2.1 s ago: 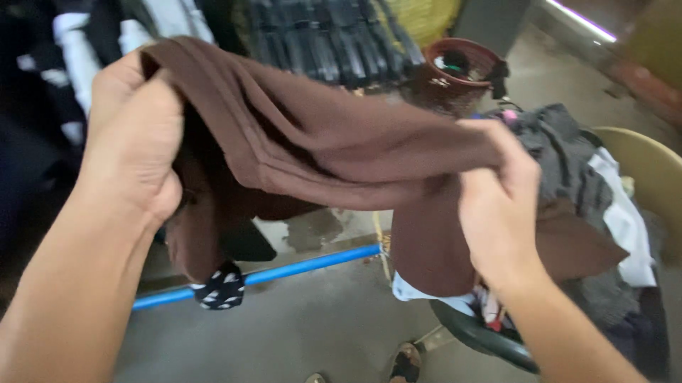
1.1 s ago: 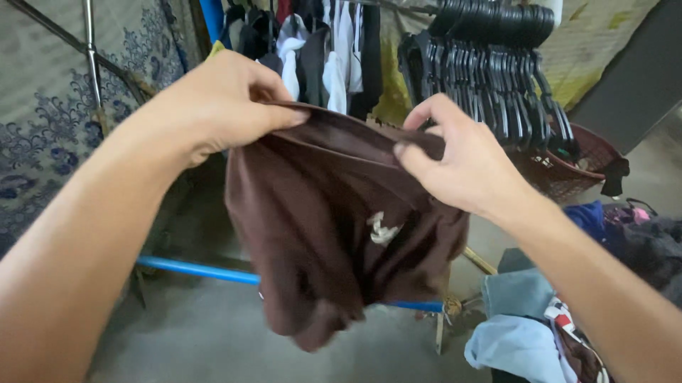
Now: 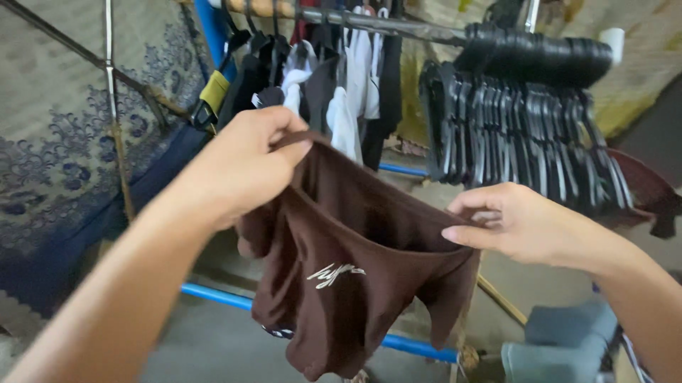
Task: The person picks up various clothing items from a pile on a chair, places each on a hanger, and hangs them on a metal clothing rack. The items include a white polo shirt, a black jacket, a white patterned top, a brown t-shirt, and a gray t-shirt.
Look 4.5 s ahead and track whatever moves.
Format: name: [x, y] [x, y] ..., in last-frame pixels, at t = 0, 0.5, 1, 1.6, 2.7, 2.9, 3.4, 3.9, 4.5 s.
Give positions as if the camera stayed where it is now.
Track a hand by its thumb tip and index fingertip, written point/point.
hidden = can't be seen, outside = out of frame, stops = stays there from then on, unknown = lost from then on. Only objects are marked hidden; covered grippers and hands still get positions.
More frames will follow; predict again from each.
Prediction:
brown t-shirt: [352, 266] [338, 222] [376, 200] [344, 222] [222, 301] [229, 317] [262, 293] [287, 291] [303, 316]
black plastic hanger: hidden [443, 128] [442, 134] [469, 132] [412, 136] [374, 130] [327, 134] [349, 157] [305, 165]
left hand: [306, 140]/[309, 156] [376, 78]/[374, 103] [399, 65]/[395, 94] [356, 87]/[348, 109] [254, 140]/[242, 177] [258, 147]/[250, 171] [79, 134]/[125, 121] [81, 195]/[92, 210] [161, 209]/[199, 204]
right hand: [448, 234]/[447, 239] [445, 93]/[468, 111] [452, 106]/[465, 117] [479, 83]/[480, 101] [428, 157]/[435, 147] [386, 146]/[392, 134] [371, 171]/[376, 152] [383, 170]/[374, 155] [330, 168]/[322, 151]

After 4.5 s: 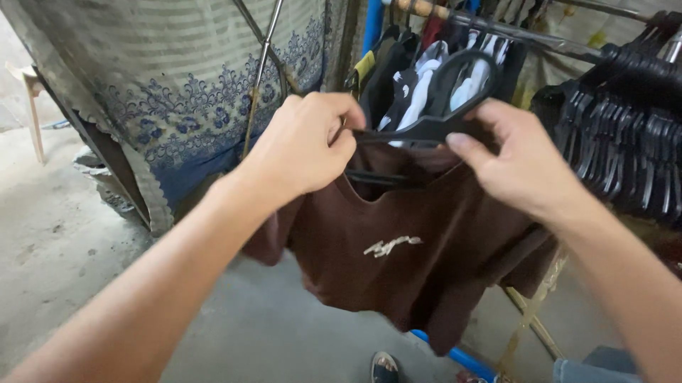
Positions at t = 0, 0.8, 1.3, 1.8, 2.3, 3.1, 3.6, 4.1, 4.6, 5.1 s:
brown t-shirt: [400, 245] [394, 241] [396, 225] [417, 244] [430, 248] [437, 250] [506, 305] [570, 292] [574, 196] [570, 169]
black plastic hanger: [432, 135] [437, 113] [437, 93] [458, 118] [480, 107] [488, 156] [521, 199] [573, 202] [594, 128] [571, 84]
left hand: [336, 133]/[356, 140] [326, 124]/[334, 131] [311, 113]/[319, 115] [304, 164]/[313, 160] [313, 140]/[322, 118] [362, 145]/[379, 140] [389, 177]/[401, 177] [394, 151]/[405, 154] [435, 118]/[443, 125] [486, 101]/[489, 103]
right hand: [451, 140]/[447, 128] [528, 104]/[498, 119] [602, 99]/[574, 96] [560, 140]/[553, 158] [578, 144]/[568, 144] [554, 163]/[535, 158] [573, 219]/[543, 249] [620, 233]/[578, 238] [594, 159]/[571, 155] [566, 93]/[555, 92]

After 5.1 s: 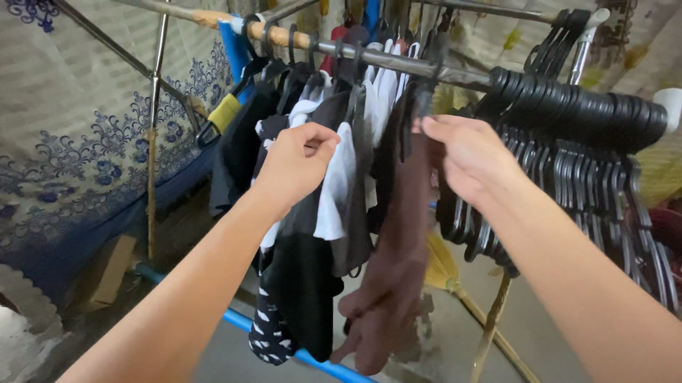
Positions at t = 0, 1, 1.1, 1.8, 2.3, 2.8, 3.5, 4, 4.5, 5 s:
brown t-shirt: [396, 261] [348, 192] [347, 185] [369, 188] [374, 191] [412, 290] stops
black plastic hanger: [418, 115] [358, 73] [361, 70] [366, 77] [360, 79] [350, 85] [350, 85] hidden hidden hidden
left hand: [330, 144]/[338, 142] [329, 95]/[331, 91] [335, 95]/[335, 90] [353, 101]/[357, 87] [357, 108]/[359, 111] [348, 124]/[357, 131] [347, 135]/[353, 102] [411, 178]/[437, 115] [541, 356]/[589, 344] outside
right hand: [425, 119]/[418, 116] [364, 88]/[359, 93] [366, 87]/[361, 90] [381, 104]/[381, 106] [381, 110]/[384, 112] [388, 125]/[384, 126] [382, 131]/[384, 125] [414, 169]/[444, 136] [579, 373]/[624, 353] outside

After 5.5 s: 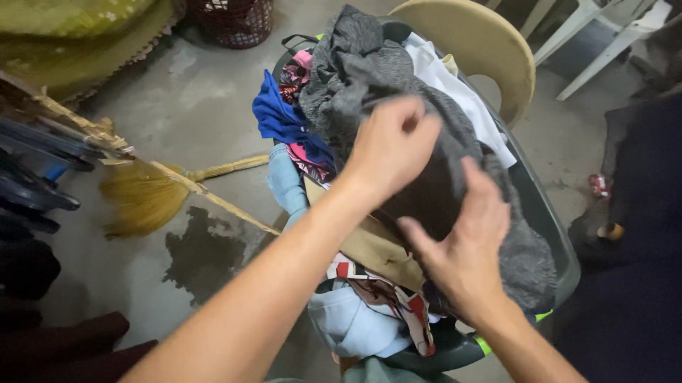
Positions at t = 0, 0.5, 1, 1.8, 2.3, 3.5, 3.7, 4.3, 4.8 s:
gray heathered t-shirt: [432, 170] [438, 143] [469, 145] [462, 96] [224, 272] hidden hidden outside outside
left hand: [430, 119]/[413, 138] outside [392, 229]/[432, 138] outside [189, 222]/[224, 182] unknown
right hand: [404, 224]/[466, 162] [544, 154]/[532, 148] [589, 71]/[559, 72] [661, 17]/[623, 12] unknown

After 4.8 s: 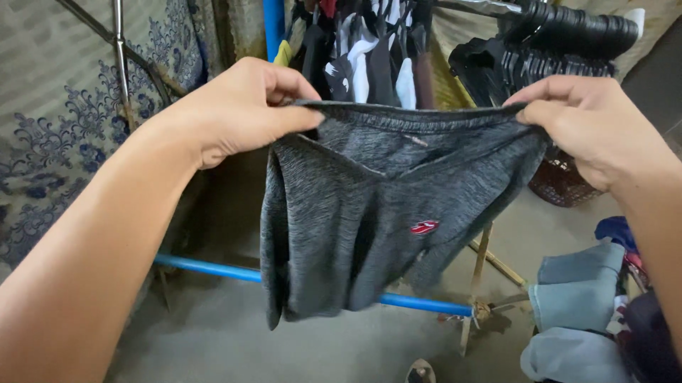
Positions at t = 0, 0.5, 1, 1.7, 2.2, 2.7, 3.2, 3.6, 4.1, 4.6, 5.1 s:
gray heathered t-shirt: [378, 213] [375, 213] [375, 194] [443, 137] [447, 126] [433, 143] [387, 179] [367, 197] [370, 210] [385, 221] [420, 221]
black plastic hanger: hidden hidden [478, 94] [478, 94] [485, 96] [506, 97] [523, 137] [553, 102] [484, 80] [460, 118] [443, 108]
left hand: [320, 118]/[325, 119] [356, 131]/[343, 121] [414, 85]/[398, 104] [456, 73]/[450, 93] [449, 76]/[444, 95] [449, 79]/[440, 99] [422, 82]/[405, 98] [424, 88]/[394, 108] [412, 60]/[418, 66] [295, 85]/[311, 98] [350, 107]/[351, 113]
right hand: [523, 113]/[505, 109] [512, 113]/[504, 120] [461, 165]/[451, 169] [479, 74]/[504, 81] [487, 70]/[502, 84] [510, 61]/[521, 69] [546, 131]/[532, 151] [572, 111]/[567, 113] [496, 111]/[490, 107] [490, 127]/[479, 134] [448, 109]/[444, 118]

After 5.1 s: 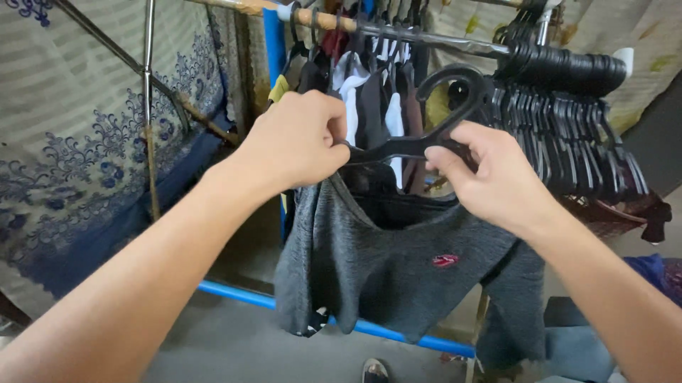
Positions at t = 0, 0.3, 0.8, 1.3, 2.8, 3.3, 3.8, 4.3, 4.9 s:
gray heathered t-shirt: [400, 266] [420, 255] [428, 247] [430, 234] [396, 231] [389, 225] [408, 238] [402, 250] [430, 270]
black plastic hanger: [426, 151] [454, 122] [496, 83] [527, 90] [444, 75] [474, 61] [434, 75] [454, 91] [470, 119]
left hand: [333, 146]/[334, 152] [341, 150]/[338, 130] [336, 146]/[348, 146] [314, 117]/[310, 118] [314, 117]/[310, 128] [267, 122]/[265, 79] [314, 122]/[298, 147] [330, 122]/[338, 135] [340, 148]/[320, 166]
right hand: [432, 152]/[428, 161] [467, 127]/[463, 135] [532, 78]/[520, 78] [566, 88]/[561, 96] [570, 94]/[541, 87] [573, 116]/[570, 108] [546, 108]/[542, 111] [524, 121]/[488, 129] [527, 122]/[492, 150]

